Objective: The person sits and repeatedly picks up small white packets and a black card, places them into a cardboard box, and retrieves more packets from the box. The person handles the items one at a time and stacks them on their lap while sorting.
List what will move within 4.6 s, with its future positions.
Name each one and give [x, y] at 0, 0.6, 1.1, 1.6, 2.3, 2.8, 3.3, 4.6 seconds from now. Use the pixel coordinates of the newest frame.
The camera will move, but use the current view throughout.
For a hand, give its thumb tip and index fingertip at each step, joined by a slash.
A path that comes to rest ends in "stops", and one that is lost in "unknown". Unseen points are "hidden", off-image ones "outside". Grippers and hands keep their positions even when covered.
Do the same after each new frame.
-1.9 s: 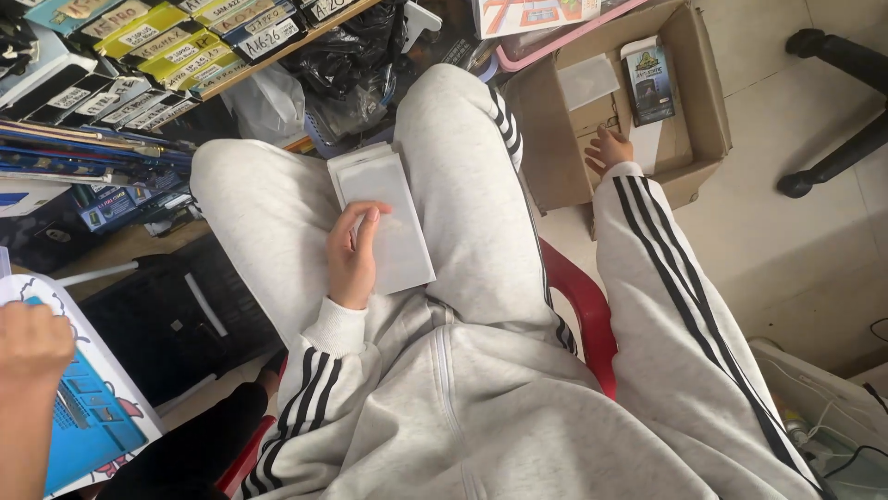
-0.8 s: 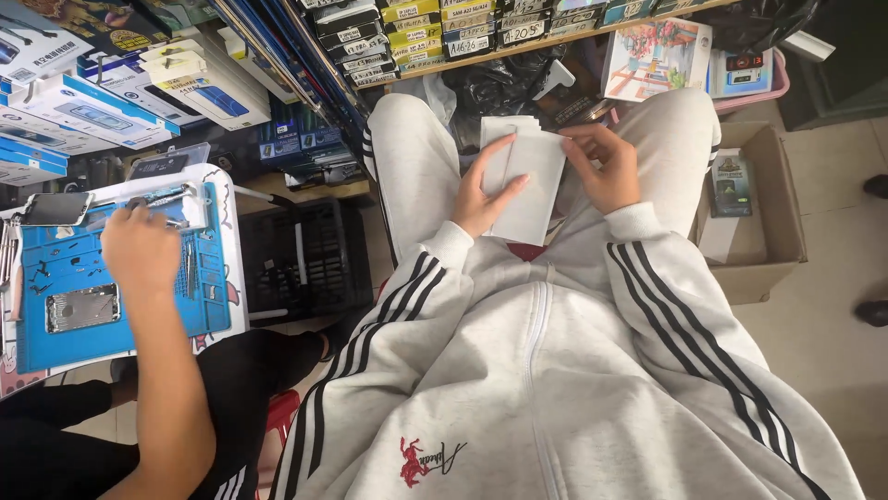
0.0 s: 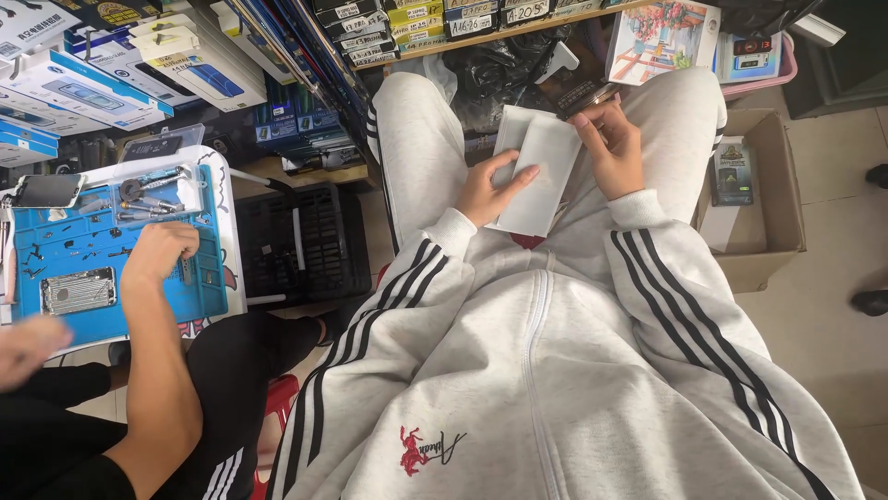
stack of white packets: [536, 171] [537, 173] [542, 172] [538, 172] [528, 191] [522, 185] [511, 178] [519, 176]
black card with gold logo: hidden hidden [573, 110] [626, 85] [563, 126] [550, 115] [536, 103] [550, 109]
left hand: [534, 172]/[525, 161] [540, 176]/[532, 163] [539, 172]/[526, 161] [531, 163]/[526, 174] [530, 164]/[521, 151] [520, 155]/[510, 143] [510, 138]/[498, 134] [518, 147]/[506, 144]
right hand: [578, 110]/[572, 116] [565, 131]/[563, 136] [585, 111]/[584, 124] [650, 90]/[650, 91] [591, 110]/[592, 114] [573, 121]/[579, 75] [529, 166]/[511, 144] [532, 164]/[523, 123]

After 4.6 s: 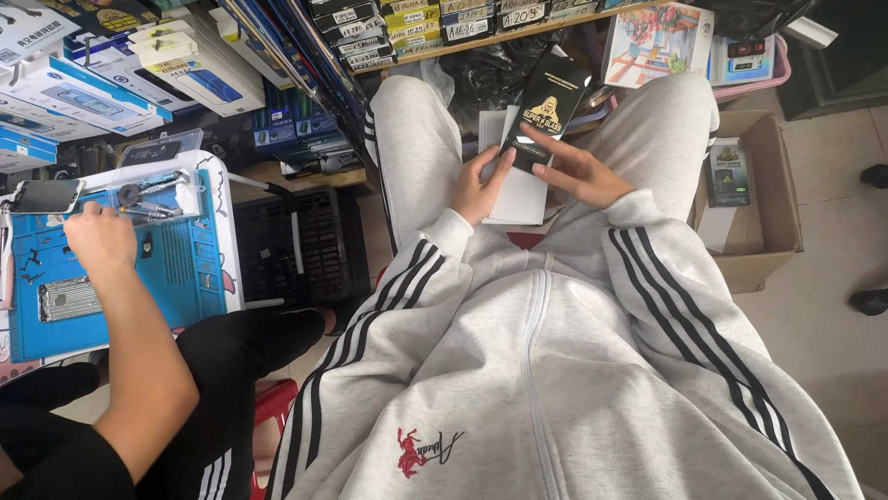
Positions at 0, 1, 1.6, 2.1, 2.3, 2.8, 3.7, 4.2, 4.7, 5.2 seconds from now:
black card with gold logo: [545, 114] [554, 125] [558, 129] [550, 117] [549, 115] [556, 125] [548, 114] [551, 116] [562, 133] [550, 117]
left hand: [514, 152]/[502, 149] [523, 161]/[517, 157] [521, 164]/[521, 165] [520, 156]/[519, 160] [517, 153]/[522, 153] [520, 163]/[521, 159] [513, 158]/[509, 151] [516, 157]/[515, 153] [521, 163]/[522, 167] [514, 154]/[517, 155]
right hand: [529, 169]/[519, 128] [541, 150]/[545, 97] [564, 128]/[550, 104] [532, 164]/[520, 127] [529, 159]/[508, 149] [574, 120]/[595, 70] [575, 123]/[559, 102] [552, 142]/[546, 103] [576, 118]/[585, 76] [534, 161]/[513, 144]

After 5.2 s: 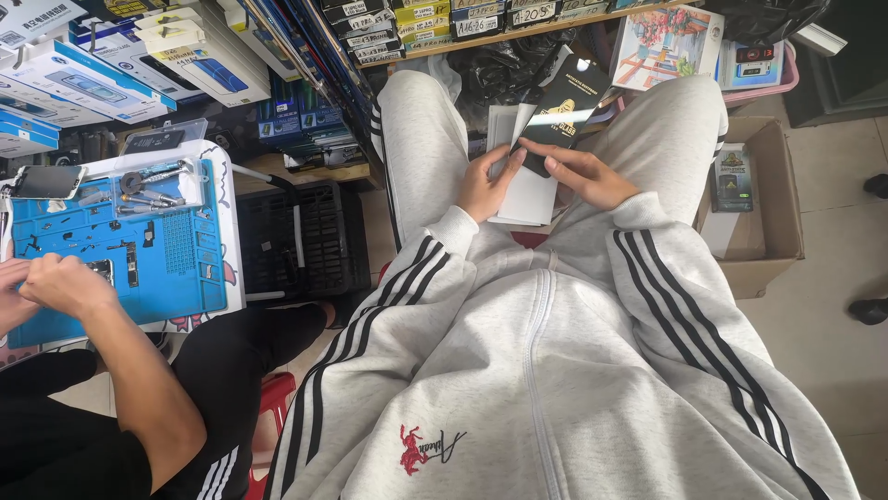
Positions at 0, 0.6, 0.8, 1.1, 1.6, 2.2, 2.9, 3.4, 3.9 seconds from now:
black card with gold logo: [561, 114] [570, 129] [561, 116] [556, 109] [554, 109] [559, 109] [576, 123] [618, 93] [596, 104]
left hand: [522, 150]/[524, 151] [530, 163]/[522, 153] [525, 153]/[526, 154] [518, 149]/[520, 149] [518, 146]/[514, 144] [523, 153]/[511, 143] [518, 148]/[513, 170] [534, 161]/[532, 173] [531, 159]/[522, 178]
right hand: [543, 158]/[522, 140] [581, 122]/[587, 77] [546, 154]/[534, 120] [544, 154]/[523, 141] [557, 143]/[542, 115] [581, 122]/[607, 70] [581, 125]/[585, 110] [621, 102]/[636, 78] [597, 115]/[608, 89]

